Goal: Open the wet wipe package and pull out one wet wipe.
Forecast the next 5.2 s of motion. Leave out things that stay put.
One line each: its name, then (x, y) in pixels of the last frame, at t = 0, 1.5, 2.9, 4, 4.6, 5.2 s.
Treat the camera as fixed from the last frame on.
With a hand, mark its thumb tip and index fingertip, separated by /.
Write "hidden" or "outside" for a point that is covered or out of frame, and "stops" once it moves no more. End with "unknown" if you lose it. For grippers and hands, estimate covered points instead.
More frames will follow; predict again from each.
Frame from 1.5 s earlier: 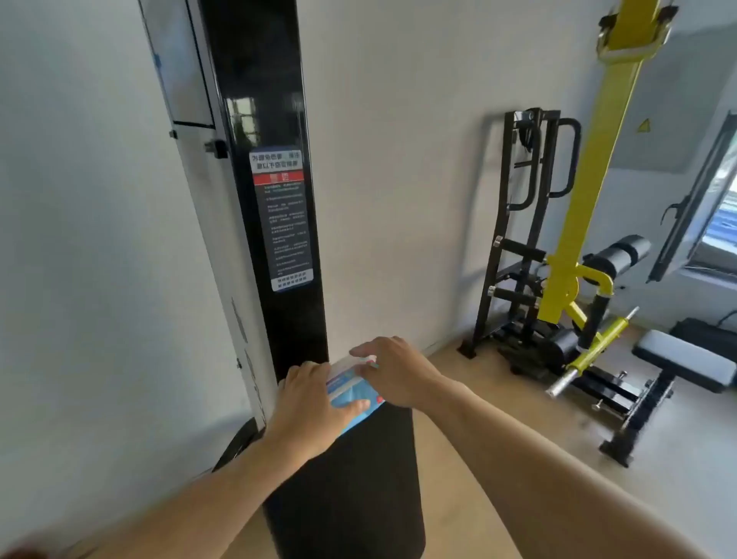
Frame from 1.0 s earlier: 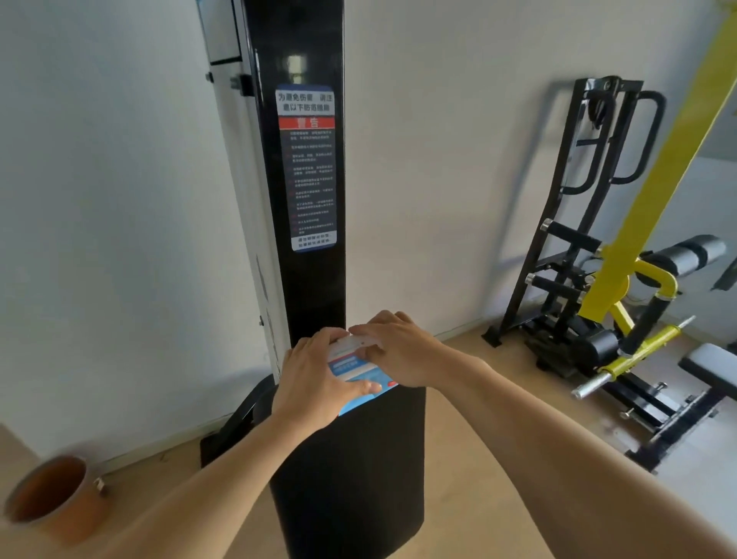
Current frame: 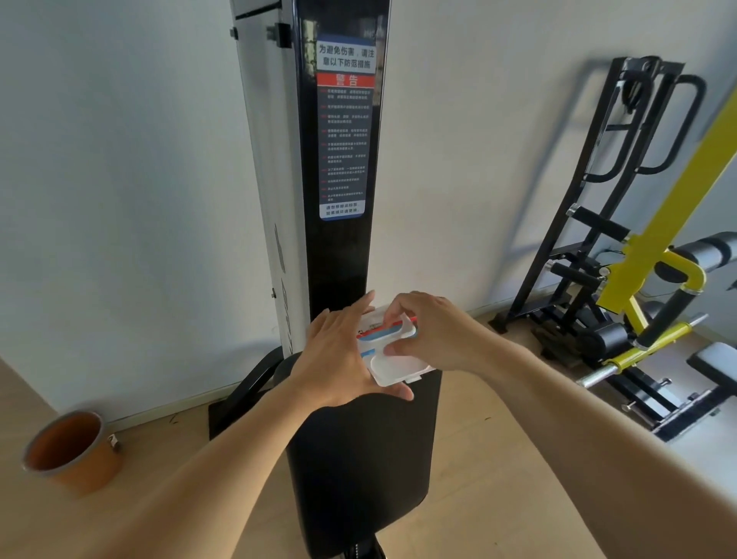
white wet wipe: hidden hidden (393, 314) (391, 290) (472, 375) (448, 385)
left hand: (409, 383)/(377, 295) (385, 358)/(340, 274) (399, 369)/(384, 318) (400, 367)/(373, 319) (401, 368)/(370, 310) (401, 410)/(382, 306)
right hand: (387, 345)/(387, 325) (362, 320)/(372, 322) (415, 309)/(395, 304) (407, 244)/(401, 255) (393, 302)/(408, 304) (399, 312)/(411, 315)

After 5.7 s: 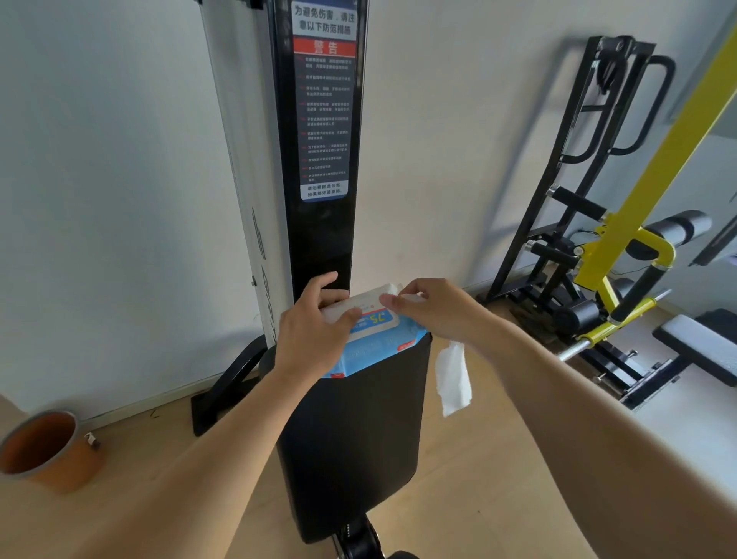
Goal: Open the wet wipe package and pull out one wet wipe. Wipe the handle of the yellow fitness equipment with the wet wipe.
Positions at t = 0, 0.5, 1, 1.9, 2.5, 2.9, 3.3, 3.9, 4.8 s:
blue wet wipe package with white flip lid: (370, 331) (368, 331) (348, 318) (348, 318) hidden hidden hidden hidden hidden
white wet wipe: (453, 375) (437, 374) (547, 368) outside (716, 360) (672, 331) (694, 307) (686, 274) (644, 285)
left hand: (361, 306)/(339, 274) (353, 296)/(343, 283) (571, 386)/(544, 362) outside (675, 331)/(682, 342) (633, 306)/(642, 319) (676, 315)/(699, 313) (659, 270)/(658, 260) (674, 256)/(662, 232)
right hand: (379, 295)/(398, 307) (382, 290)/(399, 304) (565, 304)/(533, 290) outside (721, 331)/(713, 342) (692, 323)/(691, 329) (689, 281)/(674, 300) (683, 273)/(686, 280) (640, 282)/(639, 282)

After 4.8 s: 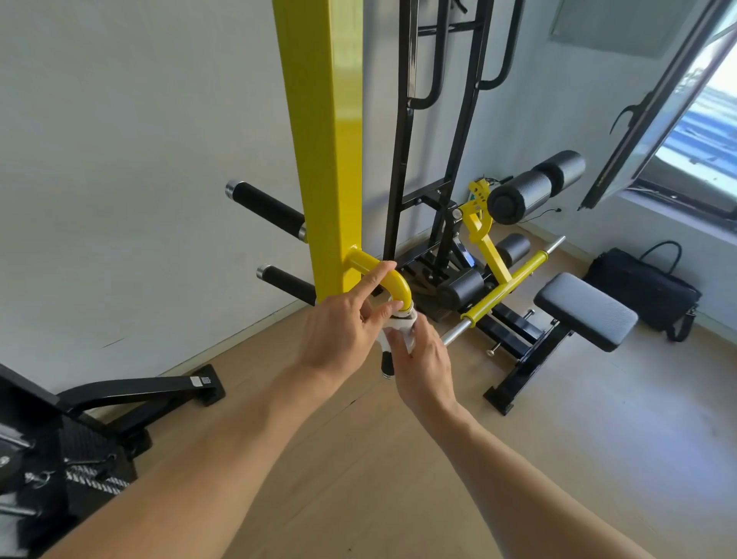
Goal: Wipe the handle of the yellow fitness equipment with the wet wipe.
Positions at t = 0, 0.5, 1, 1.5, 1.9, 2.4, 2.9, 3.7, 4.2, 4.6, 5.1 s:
white wet wipe: (397, 331) (389, 339) (389, 341) (399, 325) (394, 331) (401, 314) (401, 316) (377, 399) (301, 337) (266, 278) (291, 282)
left hand: (401, 298)/(388, 253) (403, 303)/(386, 254) (403, 302)/(386, 251) (404, 303)/(387, 253) (402, 303)/(388, 252) (404, 298)/(390, 248) (403, 300)/(387, 250) (385, 302)/(371, 260) (283, 314)/(288, 322) (250, 260)/(251, 255) (269, 262)/(281, 258)
right hand: (389, 328)/(394, 324) (381, 337)/(389, 334) (381, 338)/(388, 333) (384, 320)/(392, 315) (383, 330)/(390, 324) (386, 314)/(395, 307) (382, 316)/(390, 305) (376, 393)/(377, 384) (305, 320)/(299, 319) (275, 288)/(267, 268) (283, 301)/(301, 264)

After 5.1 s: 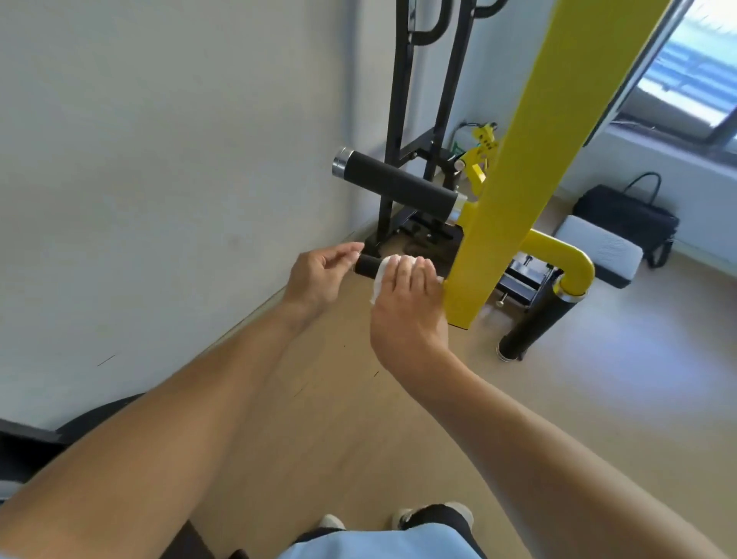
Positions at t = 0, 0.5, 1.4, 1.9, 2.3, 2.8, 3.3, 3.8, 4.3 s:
white wet wipe: (389, 273) (381, 263) (409, 271) (399, 268) (381, 277) (382, 276) (358, 276) stops
left hand: (356, 253)/(363, 244) (354, 256)/(358, 242) (327, 287)/(353, 231) (332, 287)/(355, 235) (329, 293)/(351, 234) (334, 294)/(347, 237) (336, 295)/(349, 246) (332, 301)/(352, 242) (331, 304)/(349, 241)
right hand: (383, 297)/(397, 249) (355, 290)/(386, 244) (403, 311)/(414, 259) (390, 316)/(399, 267) (389, 287)/(385, 264) (377, 293)/(389, 257) (362, 283)/(370, 267) (365, 276)/(372, 262) (369, 279)/(375, 265)

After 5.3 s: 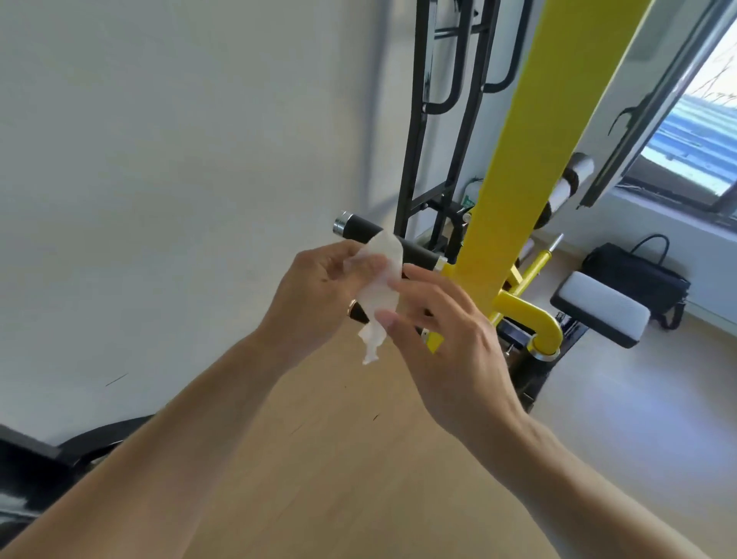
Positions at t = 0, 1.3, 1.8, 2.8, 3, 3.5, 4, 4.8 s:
white wet wipe: (378, 288) hidden (359, 219) (367, 233) (364, 246) (374, 241) (390, 245) (412, 250)
left hand: (382, 255)/(390, 271) (338, 216)/(353, 203) (344, 215)/(358, 206) (348, 216)/(357, 206) (345, 215)/(353, 206) (351, 211)/(361, 205) stops
right hand: (377, 313)/(391, 270) (343, 232)/(354, 212) (340, 228)/(366, 214) (365, 245)/(383, 228) (364, 238)/(351, 224) (385, 242)/(401, 230) (400, 256)/(408, 232) (418, 259)/(439, 244)

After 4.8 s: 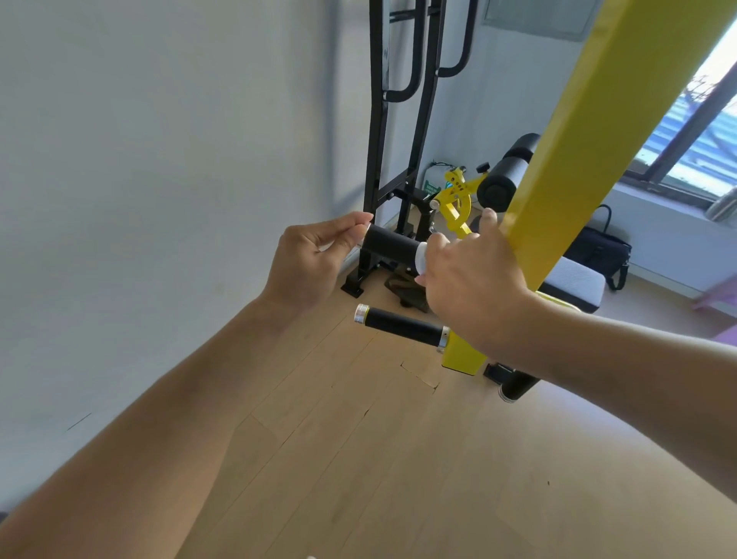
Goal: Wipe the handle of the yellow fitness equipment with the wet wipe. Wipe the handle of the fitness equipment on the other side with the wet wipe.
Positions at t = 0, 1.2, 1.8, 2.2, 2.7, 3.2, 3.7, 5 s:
white wet wipe: (423, 258) (421, 258) (412, 255) (395, 249) (367, 244) (439, 331) outside hidden
left hand: (360, 228)/(366, 218) (355, 229)/(362, 218) (351, 228)/(358, 218) (348, 224)/(352, 214) (349, 228)/(353, 218) (353, 271)/(345, 244) outside unknown
right hand: (431, 268)/(449, 250) (431, 274)/(443, 254) (423, 268)/(434, 249) (411, 263)/(416, 232) (383, 248)/(396, 232) (446, 326)/(452, 332) outside unknown

